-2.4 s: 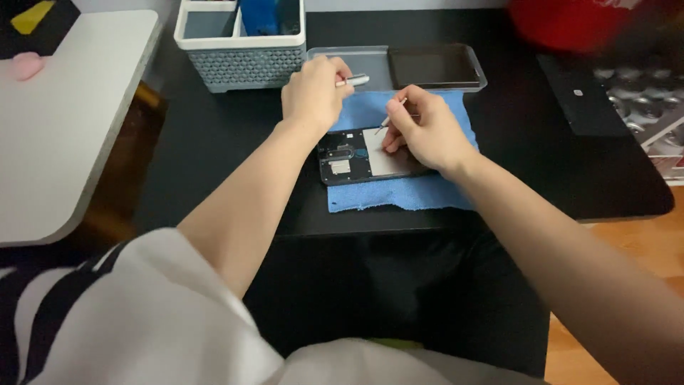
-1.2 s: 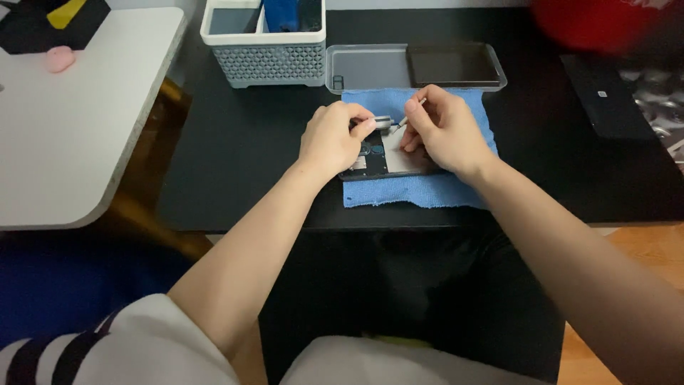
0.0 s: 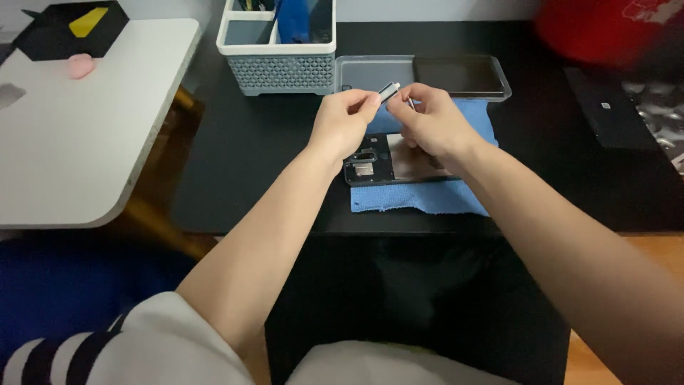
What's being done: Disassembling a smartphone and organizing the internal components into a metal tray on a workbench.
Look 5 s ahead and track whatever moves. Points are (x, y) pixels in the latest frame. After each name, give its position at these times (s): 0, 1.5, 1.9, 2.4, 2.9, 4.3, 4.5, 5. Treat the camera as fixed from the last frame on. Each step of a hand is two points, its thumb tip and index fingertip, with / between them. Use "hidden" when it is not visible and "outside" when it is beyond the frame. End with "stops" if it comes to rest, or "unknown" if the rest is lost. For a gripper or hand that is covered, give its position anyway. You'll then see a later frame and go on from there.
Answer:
small metal precision screwdriver: (413, 107) hidden (428, 106) (396, 101) (380, 114) (372, 119) stops
small silver and white magnetic holder: (387, 93) (376, 92) (366, 96) stops
left hand: (376, 95)/(377, 95) (360, 107)/(363, 87) (376, 92)/(373, 79) (336, 124)/(345, 118) (339, 129)/(346, 127) (352, 140)/(342, 116) (358, 141)/(339, 113) (358, 143)/(347, 110)
right hand: (391, 98)/(392, 112) (435, 70)/(425, 82) (414, 91)/(409, 119) (389, 101)/(385, 104) (366, 113)/(380, 123) (360, 118)/(364, 133) (353, 111)/(358, 133) (360, 118)/(371, 127)

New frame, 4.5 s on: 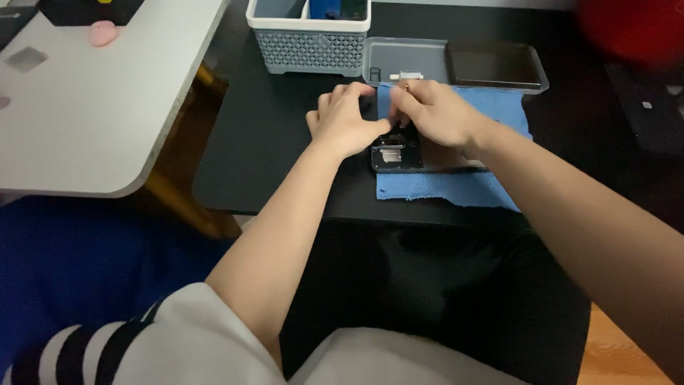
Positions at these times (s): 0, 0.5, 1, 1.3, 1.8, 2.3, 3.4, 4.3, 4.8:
left hand: (389, 124)/(371, 94) (389, 126)/(377, 91) (377, 113)/(374, 99) (373, 111)/(375, 98) (375, 116)/(381, 105) (375, 115)/(383, 110) (377, 115)/(388, 116) (375, 116)/(389, 118) (377, 115)/(385, 109)
right hand: (387, 92)/(389, 116) (394, 99)/(403, 110) (385, 103)/(386, 107) (388, 94)/(405, 112) (401, 108)/(400, 106) (396, 104)/(391, 91) (406, 103)/(398, 118) (408, 109)/(403, 108) (387, 99)/(394, 111)

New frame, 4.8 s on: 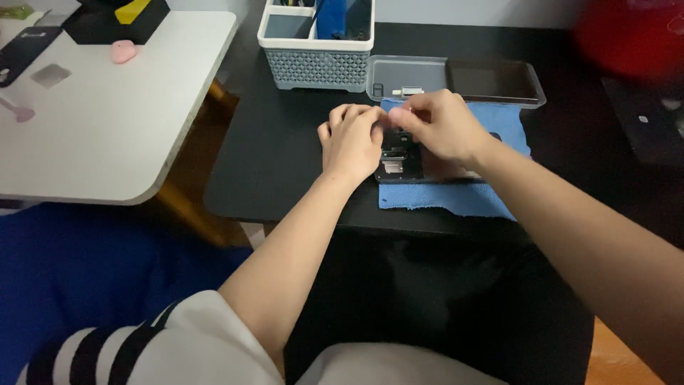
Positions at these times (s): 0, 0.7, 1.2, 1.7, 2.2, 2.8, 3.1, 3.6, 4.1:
small metal precision screwdriver: (406, 115) (404, 116) (457, 108) (459, 116) (459, 119) (465, 107) (467, 103) (497, 84) (488, 85)
small silver and white magnetic holder: (407, 92) (407, 92) (407, 92) (425, 83) (408, 124) (430, 91) (436, 87) (410, 88) (407, 90)
left hand: (380, 128)/(388, 122) (380, 127)/(388, 123) (399, 92)/(411, 77) (418, 91)/(413, 86) (400, 117)/(397, 124) (419, 81)/(416, 91) (426, 82)/(423, 86) (407, 86)/(406, 84) (401, 89)/(403, 88)
right hand: (390, 112)/(396, 124) (401, 123)/(400, 123) (451, 102)/(446, 115) (450, 105)/(464, 120) (450, 105)/(454, 126) (449, 101)/(439, 113) (439, 97)/(436, 111) (479, 99)/(477, 95) (472, 90)/(466, 91)

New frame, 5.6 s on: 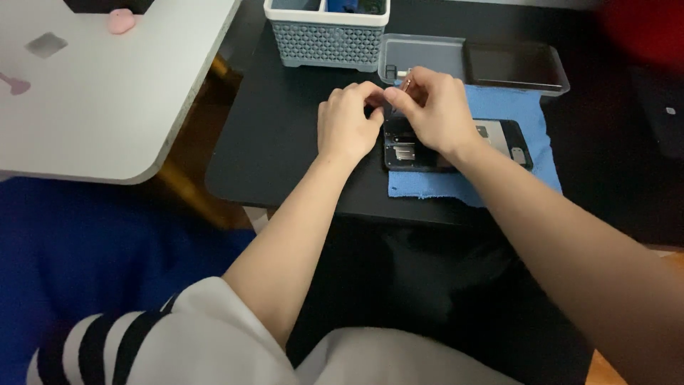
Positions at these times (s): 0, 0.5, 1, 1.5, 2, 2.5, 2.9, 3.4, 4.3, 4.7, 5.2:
small metal precision screwdriver: (402, 92) (393, 96) (391, 98) (385, 98) (384, 100) (404, 94) (401, 86) (394, 95) stops
left hand: (379, 108)/(384, 100) (377, 109)/(383, 98) (377, 112)/(390, 96) (388, 123)/(396, 73) (385, 115)/(385, 71) (400, 116)/(397, 88) (394, 108)/(393, 100) (392, 113)/(394, 90) (399, 108)/(396, 88) (401, 109)/(391, 87) (397, 108)/(390, 81)
right hand: (386, 90)/(407, 103) (378, 96)/(396, 104) (378, 101)/(394, 108) (381, 98)/(389, 109) (383, 102)/(377, 111) (394, 94)/(411, 90) (387, 89)/(405, 95) (389, 100)/(396, 103) (389, 101)/(397, 102) (390, 101)/(402, 99) (392, 103)/(397, 102)

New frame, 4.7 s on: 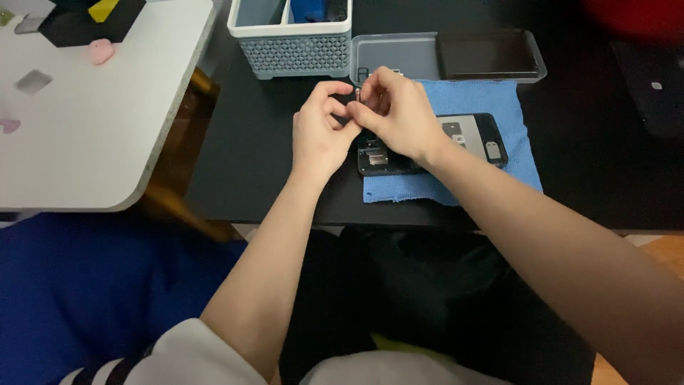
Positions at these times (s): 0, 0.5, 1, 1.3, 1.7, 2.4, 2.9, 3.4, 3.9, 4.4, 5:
small metal precision screwdriver: (358, 101) (358, 100) (363, 102) (360, 99) (360, 100) (361, 99) (371, 98) (368, 99) (381, 84) (431, 88) (427, 94)
left hand: (365, 114)/(353, 93) (360, 114)/(351, 87) (358, 121)/(350, 91) (360, 119)/(354, 83) (359, 118)/(350, 87) (364, 113)/(344, 78) (345, 119)/(349, 85) (346, 120)/(358, 125) (352, 124)/(363, 126) (348, 118)/(345, 139) (361, 120)/(355, 126)
right hand: (353, 107)/(365, 104) (356, 108)/(362, 107) (358, 106)/(368, 105) (354, 108)/(363, 107) (356, 106)/(358, 101) (363, 106)/(363, 106) (358, 98)/(365, 107) (366, 96)/(353, 85) (378, 78)/(363, 78) (426, 80)/(414, 86) (425, 84)/(415, 88)

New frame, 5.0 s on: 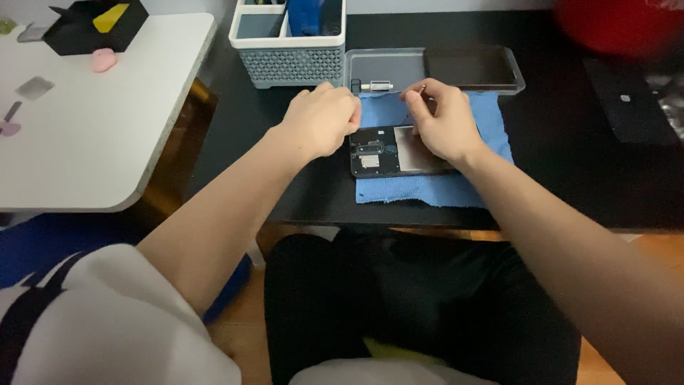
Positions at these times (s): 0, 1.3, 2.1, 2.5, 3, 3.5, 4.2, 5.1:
left hand: (352, 127)/(347, 132) (348, 128)/(346, 137) (348, 127)/(348, 134) (336, 127)/(354, 130) (347, 123)/(355, 133) (347, 128)/(348, 137) (354, 123)/(340, 138) (355, 121)/(345, 134)

